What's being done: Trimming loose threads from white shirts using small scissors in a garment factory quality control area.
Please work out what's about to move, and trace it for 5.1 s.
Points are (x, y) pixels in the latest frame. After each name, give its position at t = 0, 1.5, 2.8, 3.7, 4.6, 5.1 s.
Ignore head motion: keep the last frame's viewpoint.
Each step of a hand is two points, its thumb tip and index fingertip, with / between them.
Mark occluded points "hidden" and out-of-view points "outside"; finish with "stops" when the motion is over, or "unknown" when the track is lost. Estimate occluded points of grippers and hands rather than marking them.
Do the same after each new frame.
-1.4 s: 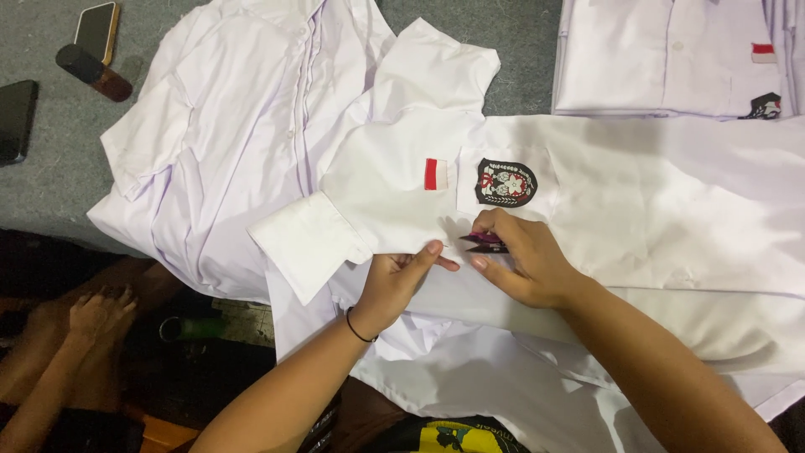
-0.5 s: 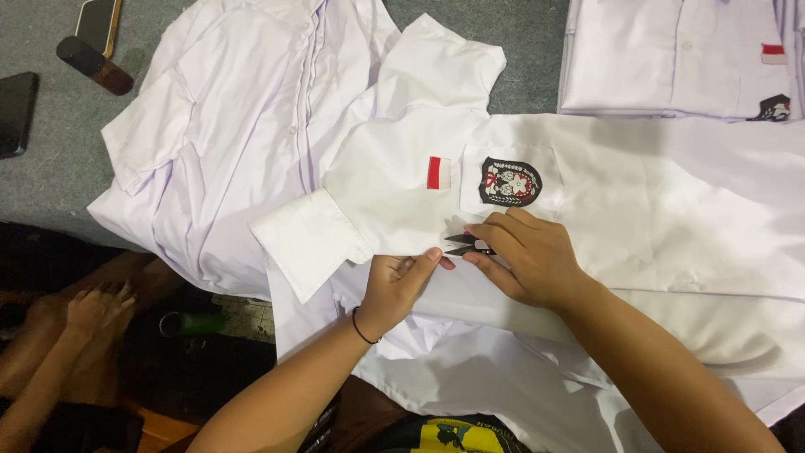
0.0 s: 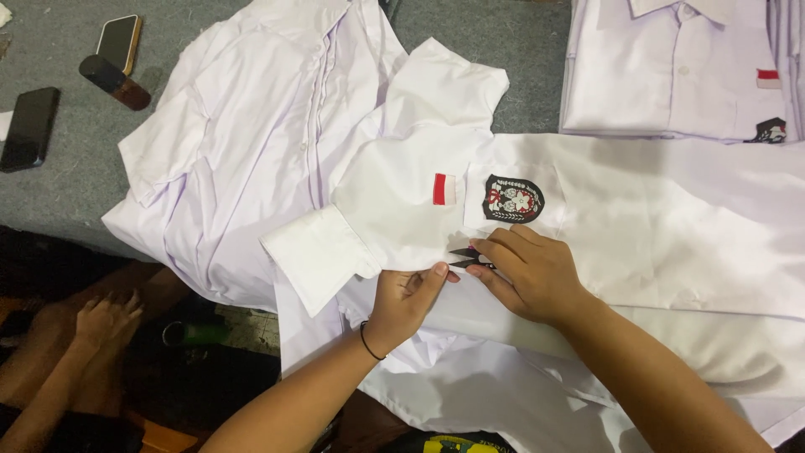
small purple and black thread snips: (474, 258) (471, 261) (478, 260) (481, 258) (506, 244) (576, 255)
left hand: (443, 264)/(457, 273) (444, 263)/(454, 275) (441, 263)/(454, 273) (436, 267)/(448, 279) (431, 255)/(455, 254) (499, 304)/(484, 282)
right hand: (473, 264)/(473, 245) (473, 264)/(475, 250) (475, 261)/(479, 249) (477, 260)/(482, 247) (494, 248)/(498, 236) (591, 259)/(570, 254)

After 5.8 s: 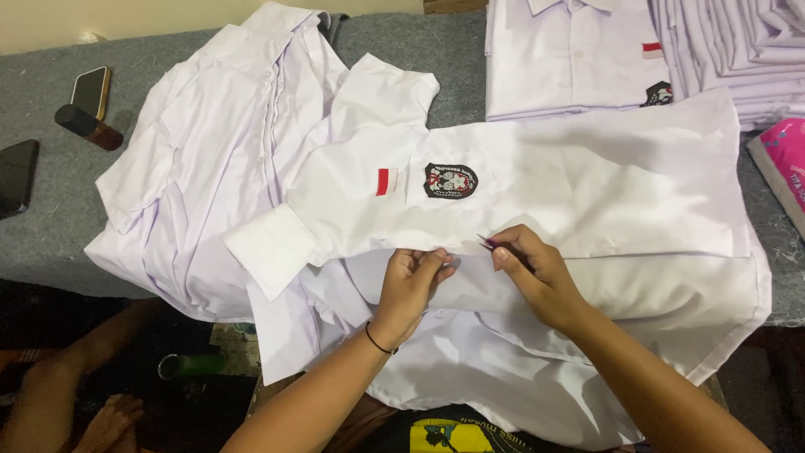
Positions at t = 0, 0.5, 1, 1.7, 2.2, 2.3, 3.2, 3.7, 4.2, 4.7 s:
small purple and black thread snips: (498, 248) (482, 253) (489, 254) (483, 257) (483, 260) (485, 259) (491, 255) (495, 252) (489, 256) (488, 255)
left hand: (443, 250)/(442, 252) (447, 257)/(441, 265) (452, 251)/(449, 235) (456, 257)/(447, 230) (455, 255)/(449, 237) (457, 255)/(451, 235) (448, 259)/(442, 247) (456, 268)/(450, 247) (450, 264)/(447, 244) (450, 264)/(449, 259)
right hand: (501, 246)/(487, 246) (488, 248)/(477, 260) (479, 261)/(488, 247) (478, 260)/(483, 248) (480, 260)/(485, 253) (480, 259)/(484, 253) (480, 257)/(488, 243) (485, 257)/(491, 245) (479, 260)/(489, 245) (479, 261)/(489, 246)

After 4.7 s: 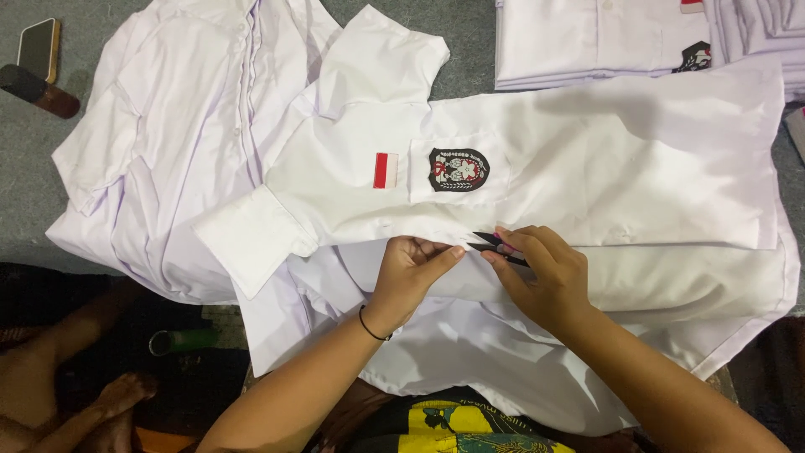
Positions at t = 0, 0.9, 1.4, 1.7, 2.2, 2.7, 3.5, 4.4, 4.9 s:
small purple and black thread snips: (499, 245) (491, 249) (524, 241) (524, 241) (513, 242) (502, 246) (497, 249) (492, 252) (488, 253)
left hand: (455, 253)/(453, 247) (459, 256)/(458, 241) (458, 252)/(456, 243) (455, 254)/(449, 245) (453, 253)/(455, 247) (456, 254)/(456, 234) (460, 251)/(458, 234) (463, 254)/(463, 232) (466, 251)/(463, 238)
right hand: (488, 252)/(500, 236) (490, 250)/(496, 242) (511, 241)/(522, 229) (512, 243)/(522, 229) (501, 245)/(510, 230) (490, 252)/(500, 234) (490, 251)/(496, 228) (490, 255)/(495, 238) (489, 254)/(493, 243)

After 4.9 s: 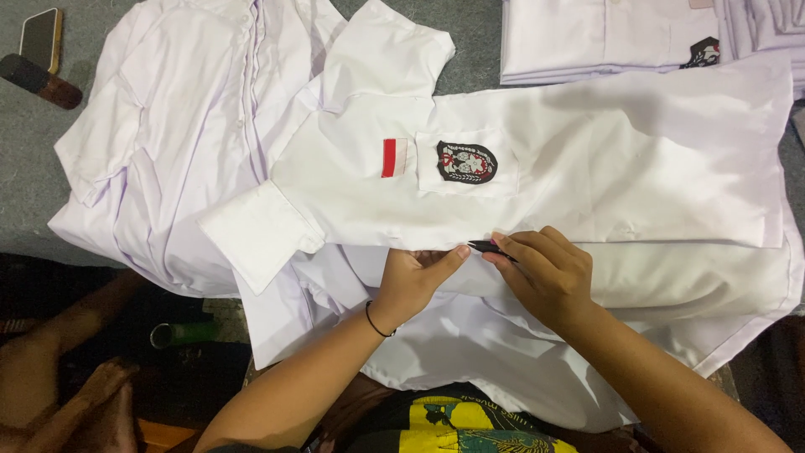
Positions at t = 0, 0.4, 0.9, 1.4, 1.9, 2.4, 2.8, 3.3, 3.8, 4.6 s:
small purple and black thread snips: (492, 248) (493, 247) (558, 217) (557, 202) (554, 208) (549, 212) (554, 219) (524, 225) (515, 224) (571, 210)
left hand: (470, 245)/(467, 233) (468, 245)/(466, 230) (448, 233)/(446, 242) (399, 200)/(373, 168) (469, 247)/(451, 205) (478, 262)/(468, 256) (469, 231)/(468, 182) (463, 228)/(456, 209) (467, 239)/(459, 205) (450, 222)/(424, 182)
right hand: (493, 248)/(496, 237) (494, 244)/(497, 239) (564, 225)/(553, 208) (573, 202)/(552, 195) (572, 204)/(546, 202) (566, 208)/(541, 205) (571, 208)/(545, 202) (540, 231)/(517, 218) (523, 228)/(509, 220) (593, 190)/(560, 188)

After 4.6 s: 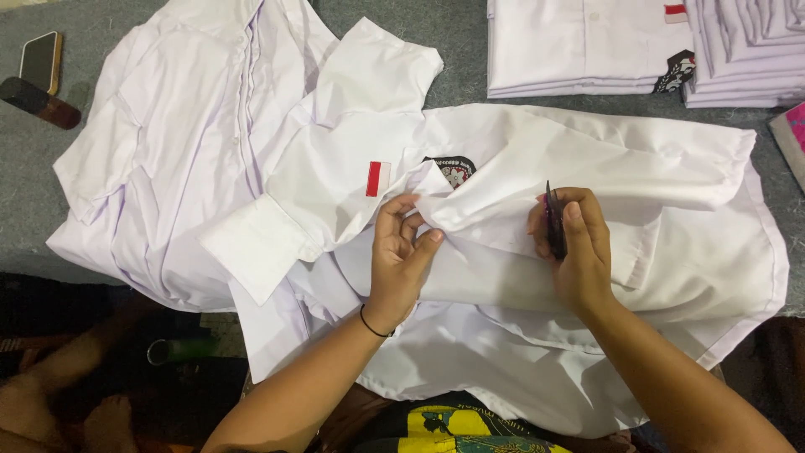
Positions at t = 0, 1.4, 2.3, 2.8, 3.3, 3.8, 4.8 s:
small purple and black thread snips: (555, 220) (519, 252) (492, 247) (498, 243) (489, 252) (485, 259) (484, 263)
left hand: (439, 233)/(414, 195) (472, 260)/(483, 245) (472, 266)/(462, 248) (464, 262)/(460, 250) (461, 259)/(461, 245) (461, 263)/(463, 246) (462, 268)/(469, 254)
right hand: (574, 200)/(544, 199) (532, 236)/(506, 238) (501, 243)/(484, 244) (509, 239)/(489, 243) (498, 247)/(485, 256) (494, 250)/(486, 266) (490, 259)/(493, 277)

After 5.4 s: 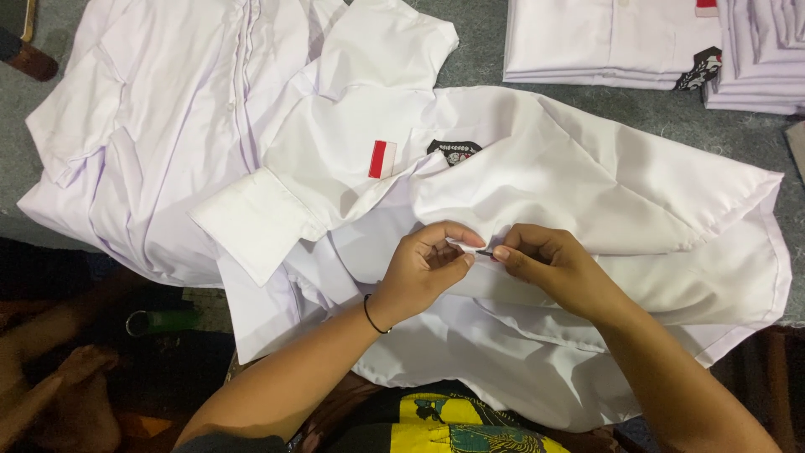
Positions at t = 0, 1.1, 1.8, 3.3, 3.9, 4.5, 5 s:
small purple and black thread snips: (491, 253) (491, 253) (490, 254) (507, 248) (523, 244) (521, 257) (511, 264)
left hand: (470, 258)/(480, 243) (471, 260)/(480, 243) (470, 260)/(480, 242) (467, 237)/(470, 220) (468, 242)/(465, 229) (478, 255)/(476, 236) (476, 256)/(473, 235)
right hand: (497, 254)/(501, 271) (497, 254)/(500, 270) (498, 255)/(502, 271) (491, 254)/(498, 232) (506, 248)/(514, 227) (487, 256)/(491, 236) (493, 252)/(486, 249)

